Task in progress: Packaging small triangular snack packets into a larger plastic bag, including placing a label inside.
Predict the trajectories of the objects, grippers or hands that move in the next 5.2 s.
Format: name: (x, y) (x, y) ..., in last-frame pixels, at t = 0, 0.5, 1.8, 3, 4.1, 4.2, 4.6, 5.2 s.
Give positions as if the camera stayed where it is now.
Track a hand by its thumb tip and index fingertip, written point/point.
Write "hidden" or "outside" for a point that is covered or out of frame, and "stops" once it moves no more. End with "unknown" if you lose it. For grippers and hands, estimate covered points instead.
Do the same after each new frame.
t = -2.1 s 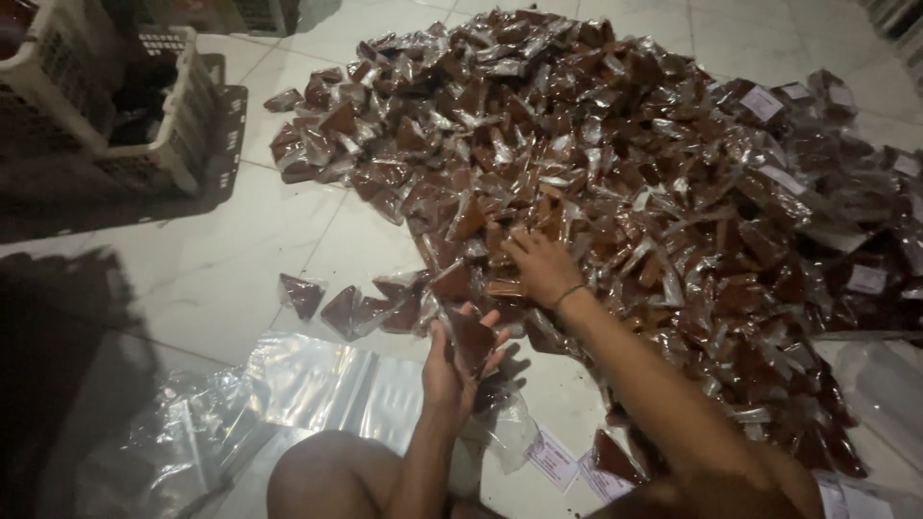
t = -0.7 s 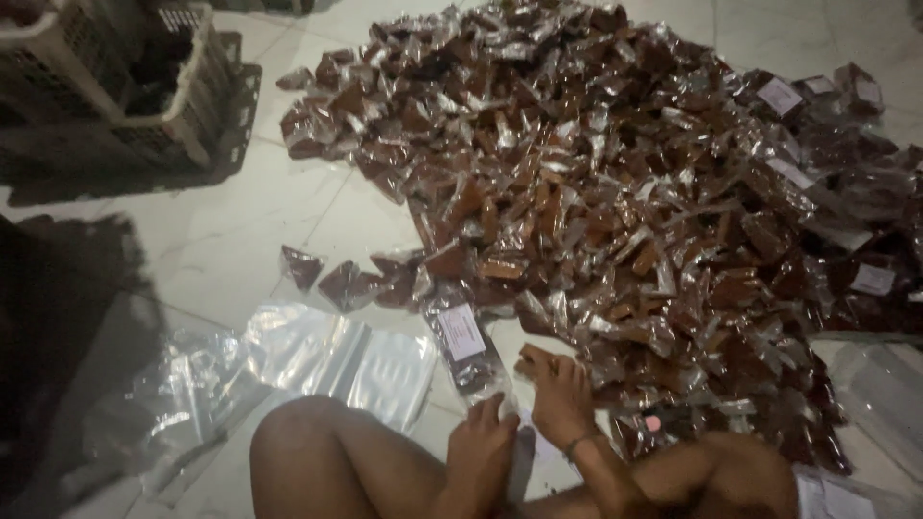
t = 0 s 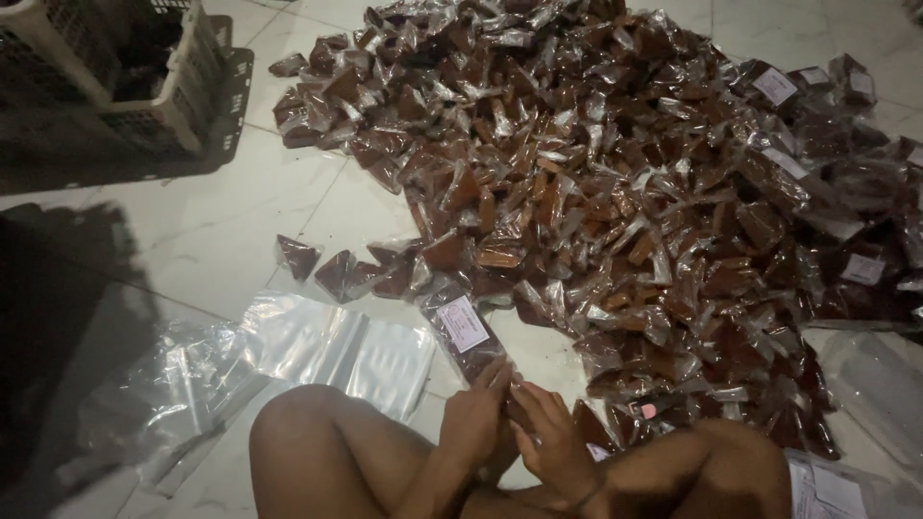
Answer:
clear plastic bag with label and snacks: (469, 342) (479, 354) (470, 344) (590, 451) (602, 452) (605, 454) (591, 460) (571, 460)
left hand: (508, 409)/(514, 369) (532, 434)/(543, 408) (485, 391)/(480, 354) (581, 419)/(588, 432) (581, 456)/(578, 442) (579, 452)/(574, 451) (578, 448)/(576, 443) (592, 492)/(603, 457)
right hand: (518, 427)/(517, 384) (534, 407)/(538, 362) (538, 401)/(534, 345) unknown

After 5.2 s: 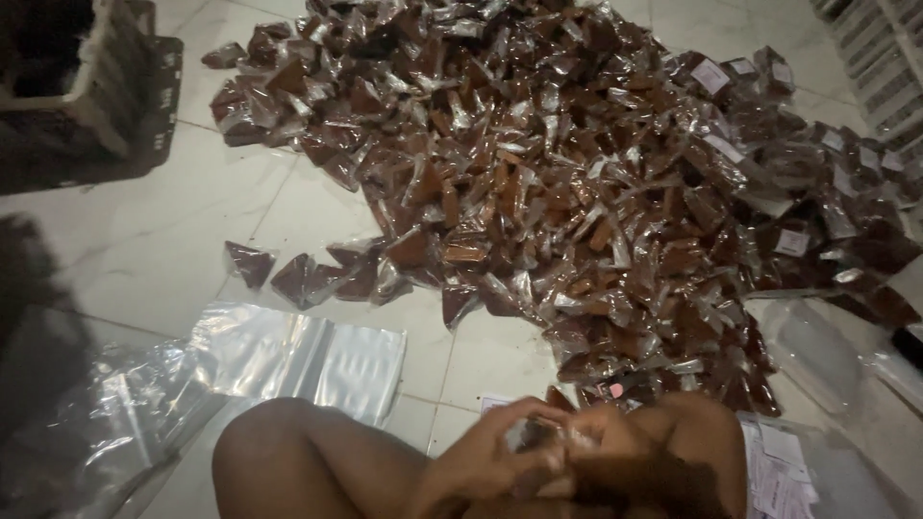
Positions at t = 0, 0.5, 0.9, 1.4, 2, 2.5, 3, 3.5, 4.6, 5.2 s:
clear plastic bag with label and snacks: (537, 444) (539, 439) (538, 446) (540, 453) (537, 442) (550, 436) (550, 431) (552, 443) (714, 107) hidden
small stapler with pink tip: (614, 389) (614, 389) (614, 389) (614, 389) (620, 366) (625, 348) (585, 376) (573, 380) (621, 388) (621, 388)
clear plastic bag: hidden hidden hidden hidden hidden hidden hidden hidden (356, 367) (361, 316)
triangular brown snack packet: hidden hidden hidden hidden hidden hidden hidden hidden (587, 295) (572, 317)
left hand: (559, 473)/(567, 438) (537, 421)/(538, 413) (530, 407)/(536, 422) (538, 411)/(523, 372) (531, 407)/(534, 415) (552, 414)/(552, 417) (553, 408)/(553, 411) (559, 412)/(557, 422) (388, 385)/(388, 390) (397, 310)/(386, 322)
right hand: (578, 449)/(575, 455) (558, 414)/(550, 412) (550, 423)/(548, 402) (557, 427)/(554, 413) (616, 375)/(645, 363) (639, 351)/(621, 331) (594, 354)/(575, 375) (593, 341)/(580, 383) (589, 316)/(593, 290) (585, 333)/(563, 314)

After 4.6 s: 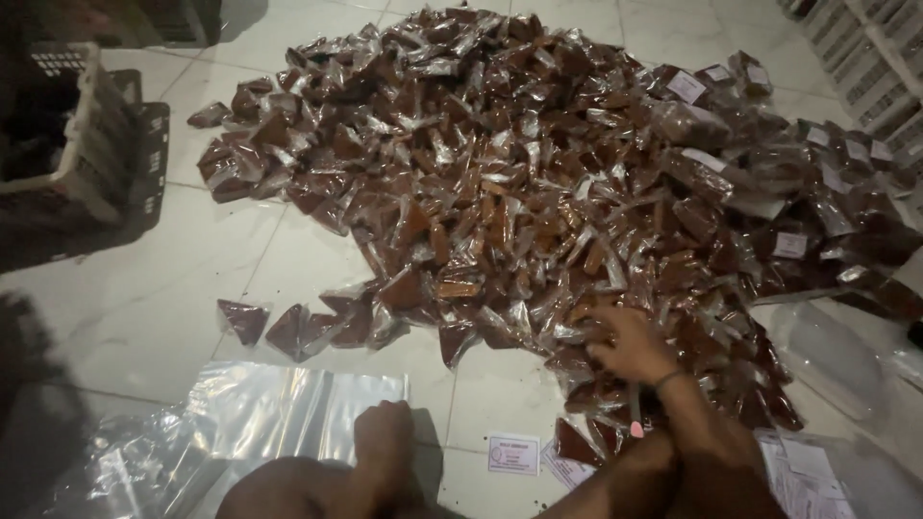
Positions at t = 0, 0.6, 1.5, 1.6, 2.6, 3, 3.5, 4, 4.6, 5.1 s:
clear plastic bag: (361, 408) (359, 360) (413, 390) (416, 390) (433, 391) (433, 381) (439, 375) (460, 369) (451, 369) (445, 379)
triangular brown snack packet: (586, 317) (571, 343) hidden hidden (484, 377) (476, 386) (489, 386) (472, 386) (463, 368) hidden
triangular brown snack packet: (454, 343) (454, 343) (438, 330) (442, 329) (486, 382) (479, 390) (491, 392) (476, 390) hidden hidden
triangular brown snack packet: hidden hidden hidden hidden hidden hidden hidden (512, 326) (507, 317) (447, 352)
left hand: (394, 424)/(394, 429) (394, 351)/(385, 363) (455, 409)/(452, 387) (451, 415)/(451, 385) (469, 414)/(469, 401) (467, 411)/(466, 397) (453, 397)/(453, 380) (486, 413)/(496, 375) (467, 420)/(470, 377) (452, 374)/(446, 358)
right hand: (589, 339)/(591, 311) (585, 358)/(562, 340) (433, 347)/(448, 311) (423, 346)/(448, 321) (490, 373)/(495, 345) (483, 396)/(468, 378) (496, 407)/(495, 356) (495, 406)/(500, 381) (499, 340)/(511, 330) (451, 329)/(434, 306)

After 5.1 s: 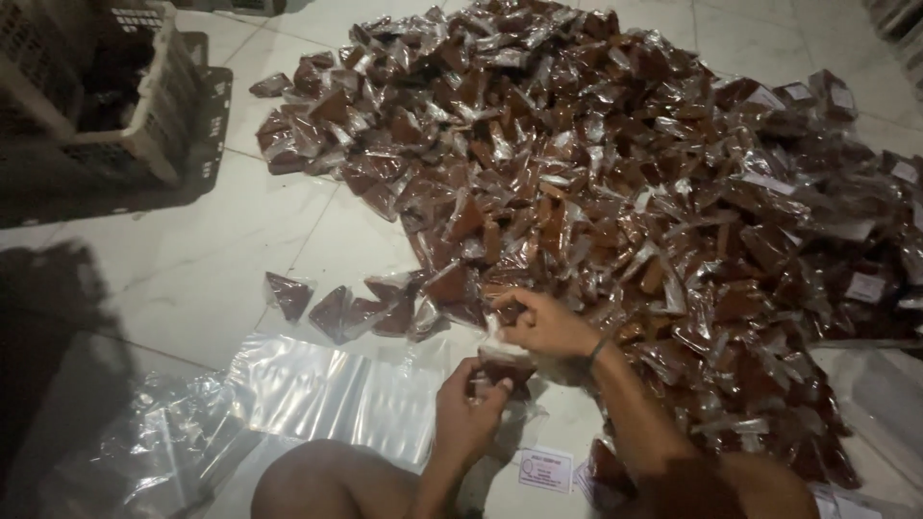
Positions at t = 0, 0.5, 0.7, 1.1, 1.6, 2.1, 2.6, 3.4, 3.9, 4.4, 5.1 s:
clear plastic bag: (490, 389) (490, 389) (490, 389) (490, 389) (490, 389) (510, 397) (502, 393) (493, 376) (513, 392) (498, 375) (498, 410)
triangular brown snack packet: (503, 368) (489, 366) (500, 360) (552, 411) (549, 426) (564, 391) (577, 441) (511, 390) (519, 404) hidden hidden
triangular brown snack packet: (503, 308) (510, 323) (561, 337) (565, 407) (556, 422) (569, 394) (583, 442) (516, 393) hidden hidden hidden
triangular brown snack packet: hidden hidden hidden hidden hidden hidden hidden hidden hidden (603, 330) (494, 366)
left hand: (504, 390)/(499, 372) (499, 387)/(489, 362) (497, 387)/(489, 349) (534, 412)/(543, 386) (560, 447)/(546, 405) (536, 437)/(540, 408) (498, 437)/(466, 385) (511, 415)/(502, 359) (558, 461)/(565, 453) (534, 407)/(521, 418) (494, 366)/(501, 357)
right hand: (507, 343)/(490, 317) (522, 317)/(520, 305) (564, 350)/(578, 319) (567, 413)/(569, 368) (570, 418)/(549, 396) (566, 415)/(565, 374) (588, 471)/(577, 427) (521, 426)/(509, 417) (546, 393)/(535, 378) (605, 331)/(620, 316) (513, 337)/(498, 328)

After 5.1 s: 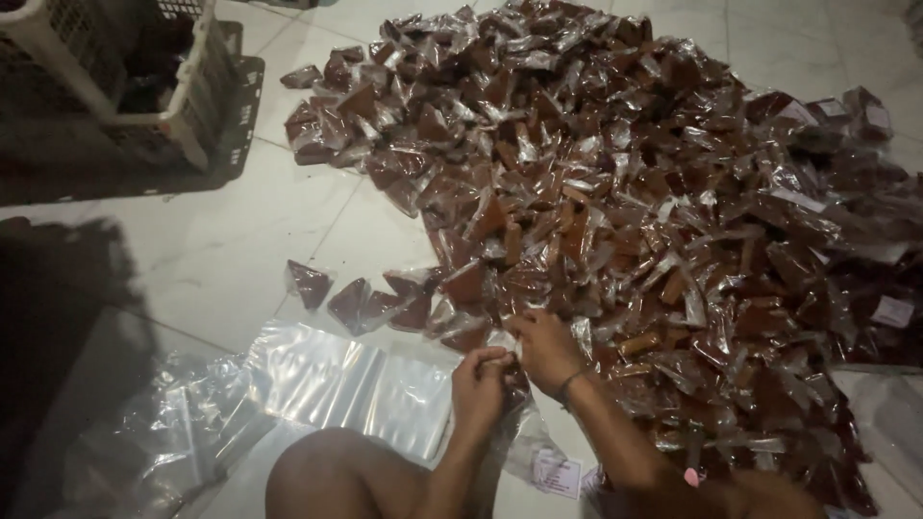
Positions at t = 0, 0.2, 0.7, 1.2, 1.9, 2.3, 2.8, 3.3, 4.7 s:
clear plastic bag: (516, 411) (516, 411) (516, 411) (516, 411) (503, 377) (498, 377) (516, 391) (526, 375) (516, 380)
triangular brown snack packet: (498, 363) (485, 357) (439, 338) (451, 330) (555, 380) (561, 432) (542, 424) hidden hidden
triangular brown snack packet: (463, 284) (463, 284) (439, 286) (471, 293) (559, 384) (566, 436) (547, 428) hidden hidden
left hand: (498, 363)/(505, 354) (487, 361)/(486, 350) (439, 350)/(427, 339) (454, 351)/(459, 339) (519, 421)/(518, 389) (522, 438)/(527, 404) (561, 467)/(578, 429) (537, 466)/(531, 454) (433, 351)/(430, 328)
right hand: (518, 335)/(503, 326) (505, 348)/(505, 325) (456, 309)/(446, 309) (490, 294)/(479, 274) (574, 417)/(541, 377) (575, 450)/(584, 402) (565, 439)/(566, 415) (551, 417)/(557, 386) (457, 298)/(451, 305)

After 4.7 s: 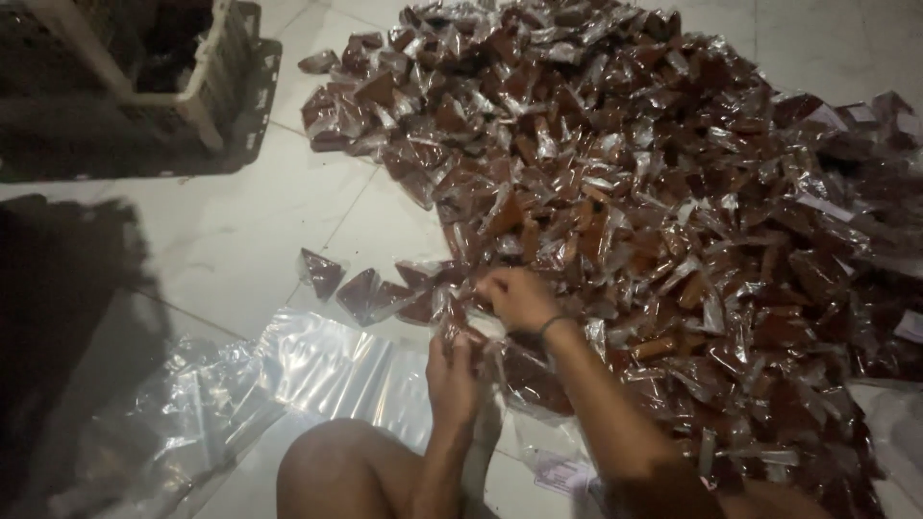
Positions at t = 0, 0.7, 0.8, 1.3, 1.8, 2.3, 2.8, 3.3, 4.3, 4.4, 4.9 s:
clear plastic bag: (531, 383) (531, 383) (531, 383) (531, 383) (531, 383) (531, 383) (552, 376) (544, 386) (540, 374) (545, 377) (526, 355)
triangular brown snack packet: (456, 324) (478, 387) (502, 414) (573, 467) (559, 436) (566, 427) (640, 451) (565, 463) hidden hidden hidden
triangular brown snack packet: (482, 294) (572, 356) (584, 429) (605, 453) (655, 491) (577, 445) (650, 457) (573, 467) hidden hidden hidden
left hand: (458, 344)/(455, 320) (466, 361)/(513, 347) (501, 378)/(544, 379) (569, 418)/(602, 431) (556, 408)/(591, 405) (558, 403)/(560, 389) (577, 453)/(568, 425) (547, 456)/(505, 406) (567, 446)/(566, 449) (569, 452)/(568, 456) (565, 439)/(548, 396)
right hand: (485, 291)/(478, 297) (580, 385)/(582, 327) (607, 438)/(596, 385) (609, 484)/(610, 435) outside/(653, 487) (564, 474)/(587, 426) (652, 489)/(647, 444) (571, 480)/(570, 447) (561, 427)/(568, 388) (564, 426)/(561, 384) (571, 442)/(569, 383)

